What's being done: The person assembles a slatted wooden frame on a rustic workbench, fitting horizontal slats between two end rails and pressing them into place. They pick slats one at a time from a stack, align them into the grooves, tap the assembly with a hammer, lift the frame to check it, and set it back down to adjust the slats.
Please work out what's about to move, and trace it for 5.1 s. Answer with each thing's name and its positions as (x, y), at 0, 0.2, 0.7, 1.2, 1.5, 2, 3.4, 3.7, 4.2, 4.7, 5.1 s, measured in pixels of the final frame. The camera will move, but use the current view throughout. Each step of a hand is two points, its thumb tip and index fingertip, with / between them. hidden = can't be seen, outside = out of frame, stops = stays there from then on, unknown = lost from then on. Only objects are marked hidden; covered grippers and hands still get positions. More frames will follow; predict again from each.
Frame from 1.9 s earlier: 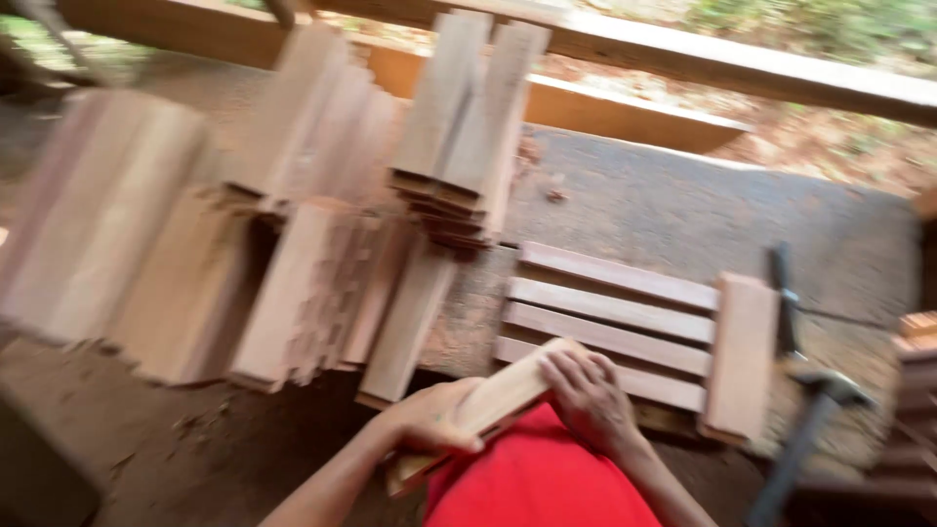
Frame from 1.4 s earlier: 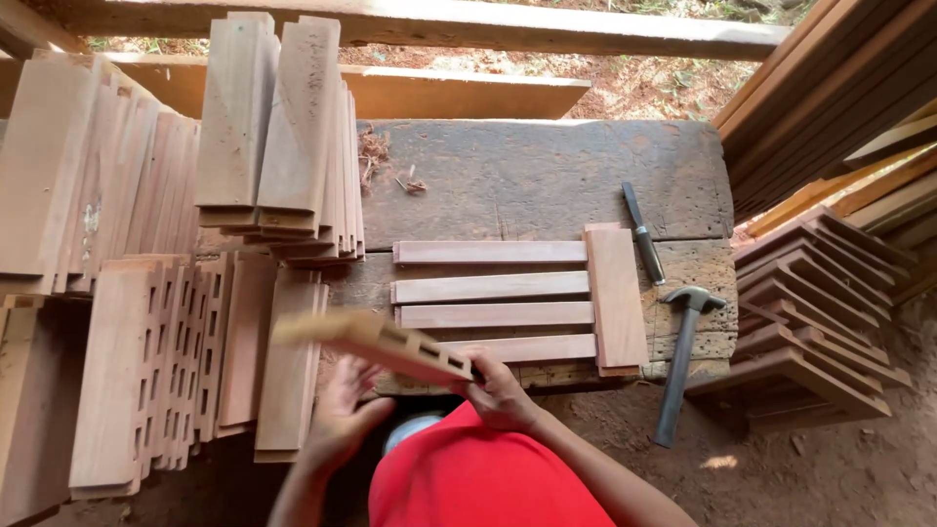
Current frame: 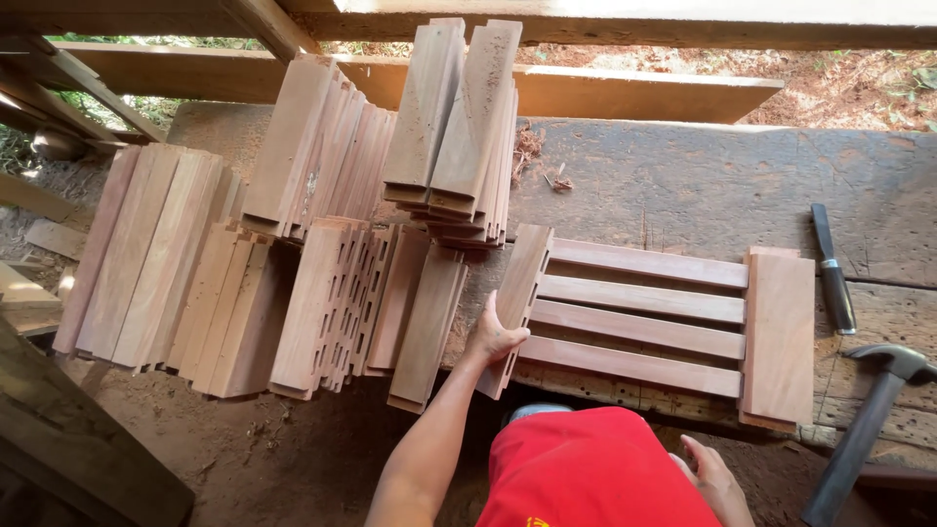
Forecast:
wooden end rail with mortise slots: (517, 305) (513, 299) (510, 299) (502, 301) (505, 301) (504, 304) (490, 341) (503, 312) (518, 302) stops
slatted wooden frame assembly: (662, 322) (662, 322) (662, 322) (662, 322) (662, 322) (662, 322) (681, 324) (680, 328) (691, 332) (687, 334) (682, 332)
left hand: (522, 333)/(491, 289) (523, 326)/(485, 280) (526, 328)/(484, 288) (523, 327)/(477, 289) (523, 326)/(478, 288) (525, 330)/(480, 292) (513, 363)/(467, 333) (517, 334)/(475, 306) (527, 340)/(492, 312) (528, 386)/(488, 342) (531, 387)/(492, 345)
right hand: (671, 457)/(686, 440) (670, 457)/(684, 440) (673, 460)/(690, 446) (670, 462)/(684, 446) (673, 461)/(688, 445) (727, 433)/(754, 418) (770, 378)/(844, 363) (766, 378)/(842, 370) (606, 389)/(610, 354) (595, 392)/(591, 359) (592, 392)/(588, 359)

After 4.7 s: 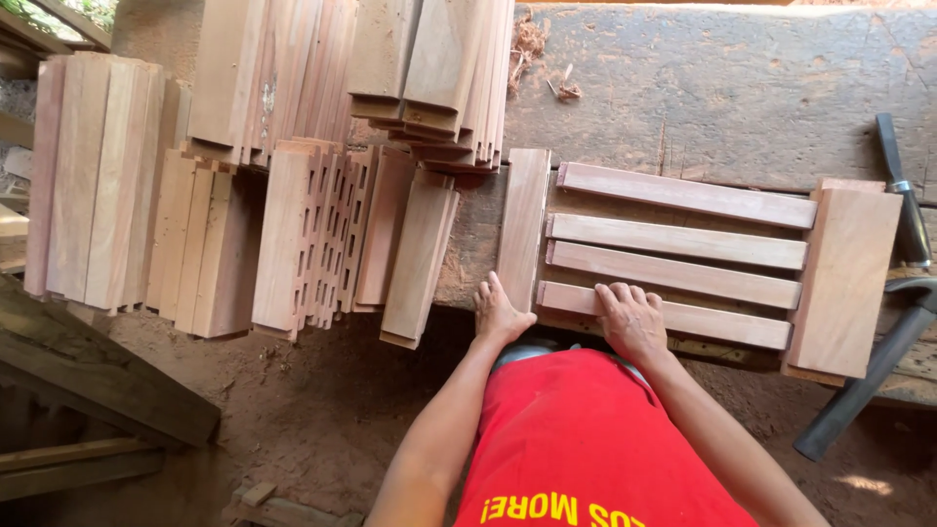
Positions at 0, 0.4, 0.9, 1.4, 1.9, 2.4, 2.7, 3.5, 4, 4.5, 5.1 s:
left hand: (533, 320)/(490, 274) (536, 321)/(494, 278) (534, 319)/(497, 279) (533, 322)/(498, 282) (541, 318)/(497, 276) (540, 319)/(496, 278) (539, 319)/(495, 278) (545, 320)/(501, 280) (544, 319)/(500, 278) (545, 319)/(499, 277) (552, 321)/(504, 279)
right hand: (604, 322)/(601, 289) (602, 323)/(598, 289) (602, 322)/(598, 290) (601, 326)/(597, 298) (606, 321)/(599, 285) (599, 319)/(596, 287) (599, 321)/(595, 288) (605, 323)/(602, 288) (605, 324)/(599, 290) (603, 325)/(599, 289) (800, 331)/(817, 321)

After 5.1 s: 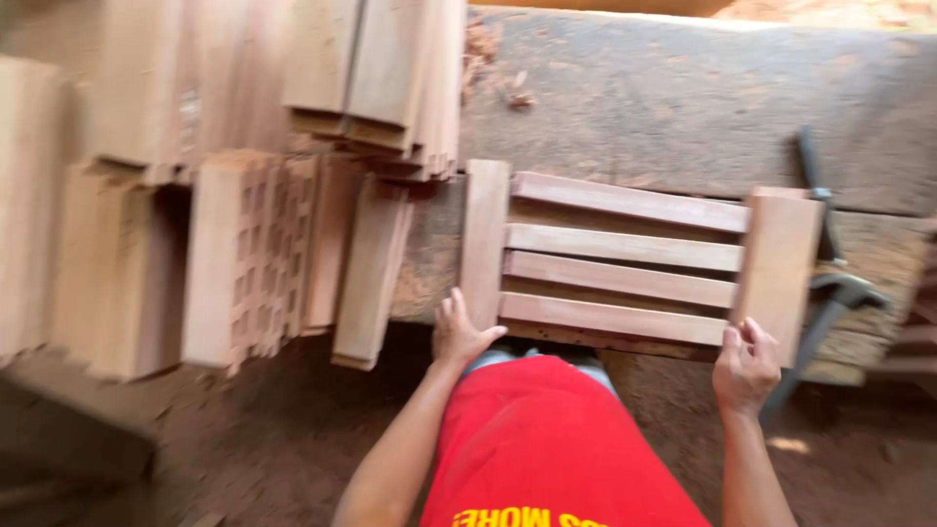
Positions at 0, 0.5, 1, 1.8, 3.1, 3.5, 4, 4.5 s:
wooden end rail with mortise slots: (483, 246) (487, 256) (493, 246) (516, 242) stops
black-handled chisel: (818, 195) (818, 195) (887, 243) (552, 484) (476, 401) (505, 368) (519, 359) (527, 360)
left hand: (503, 329)/(453, 288) (504, 339)/(457, 301) (498, 334)/(460, 307) (581, 317)/(593, 339) (577, 308)/(588, 321) (577, 304)/(589, 318) stops
right hand: (734, 330)/(748, 320) (846, 254)/(864, 236) (902, 216)/(903, 196) (672, 318)/(642, 289) (606, 296)/(595, 277) (629, 286)/(607, 262) (624, 287)/(602, 267) (601, 298)/(598, 274)

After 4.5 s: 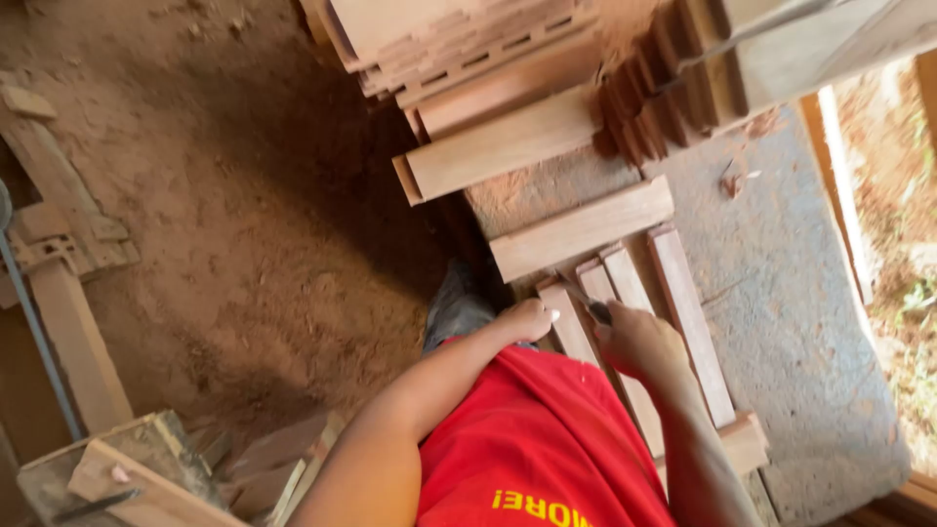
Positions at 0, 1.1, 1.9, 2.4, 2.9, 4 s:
slatted wooden frame assembly: (644, 359) (644, 359) (644, 359) (644, 359) (631, 383) (649, 355)
black-handled chisel: (591, 305) (738, 518) (742, 359) (771, 362) stops
left hand: (551, 310)/(539, 321) (514, 267)/(521, 229) (502, 276)/(510, 220) (511, 280)/(516, 219) stops
right hand: (601, 333)/(612, 319) (700, 512)/(707, 521) (717, 379)/(738, 376) (551, 356)/(585, 328) (542, 346)/(564, 322) (561, 345)/(588, 322)

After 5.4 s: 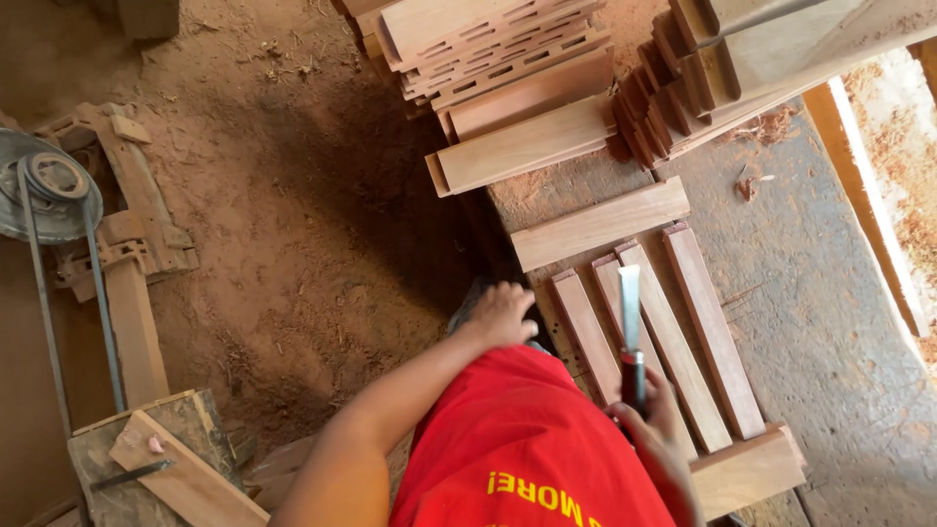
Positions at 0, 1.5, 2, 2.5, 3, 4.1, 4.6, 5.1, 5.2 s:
slatted wooden frame assembly: (669, 373) (669, 373) (669, 373) (669, 373) (669, 373) (648, 377) stops
black-handled chisel: (632, 356) (558, 322) (554, 300) (691, 370) (789, 436) (806, 410) stops
left hand: (527, 321)/(525, 303) (592, 346)/(602, 331) (583, 352)/(591, 339) (571, 335)/(592, 309) (485, 324)/(490, 297) (564, 368)/(597, 366) (568, 369)/(601, 366) (568, 355)/(599, 354) (563, 358)/(595, 356)
right hand: (607, 408)/(620, 380) (566, 359)/(573, 337) (565, 323)/(569, 312) (674, 414)/(687, 398) (748, 445)/(771, 444) (629, 488)/(670, 517) (628, 488)/(669, 517) (624, 479)/(664, 507) (629, 480)/(667, 508)

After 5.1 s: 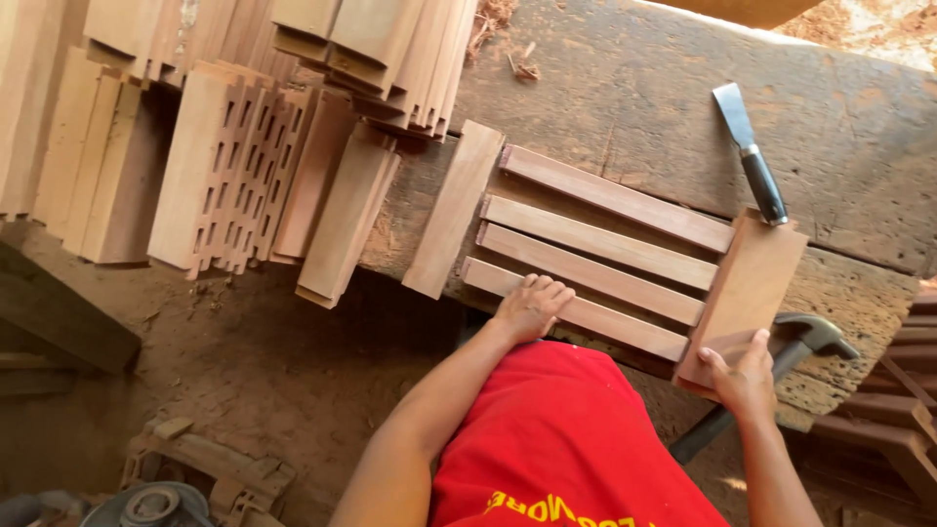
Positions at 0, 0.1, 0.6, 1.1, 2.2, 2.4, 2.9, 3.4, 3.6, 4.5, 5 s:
wooden end rail with mortise slots: (454, 209) (454, 209) (454, 209) (467, 207) (473, 214) (476, 215) (469, 210) (472, 217) (468, 220) (457, 209) (456, 211)
slatted wooden frame assembly: (627, 269) (627, 266) (628, 267) (644, 270) (626, 274) (622, 277) (605, 265) (630, 275) (626, 282) (615, 266) (614, 267)
left hand: (554, 316)/(570, 293) (553, 322)/(569, 297) (545, 324)/(562, 301) (459, 304)/(438, 260) (463, 309)/(435, 263) (464, 308)/(437, 263) (459, 308)/(436, 264) (453, 306)/(432, 266) (452, 310)/(430, 267) (449, 302)/(417, 257) (447, 303)/(415, 261)
right hand: (705, 351)/(768, 334) (708, 350)/(770, 334) (694, 343)/(747, 320) (584, 342)/(586, 302) (602, 364)/(578, 311) (606, 368)/(572, 314) (590, 333)/(574, 288) (586, 340)/(583, 299) (580, 346)/(576, 305) (570, 328)/(577, 295) (567, 331)/(573, 297)

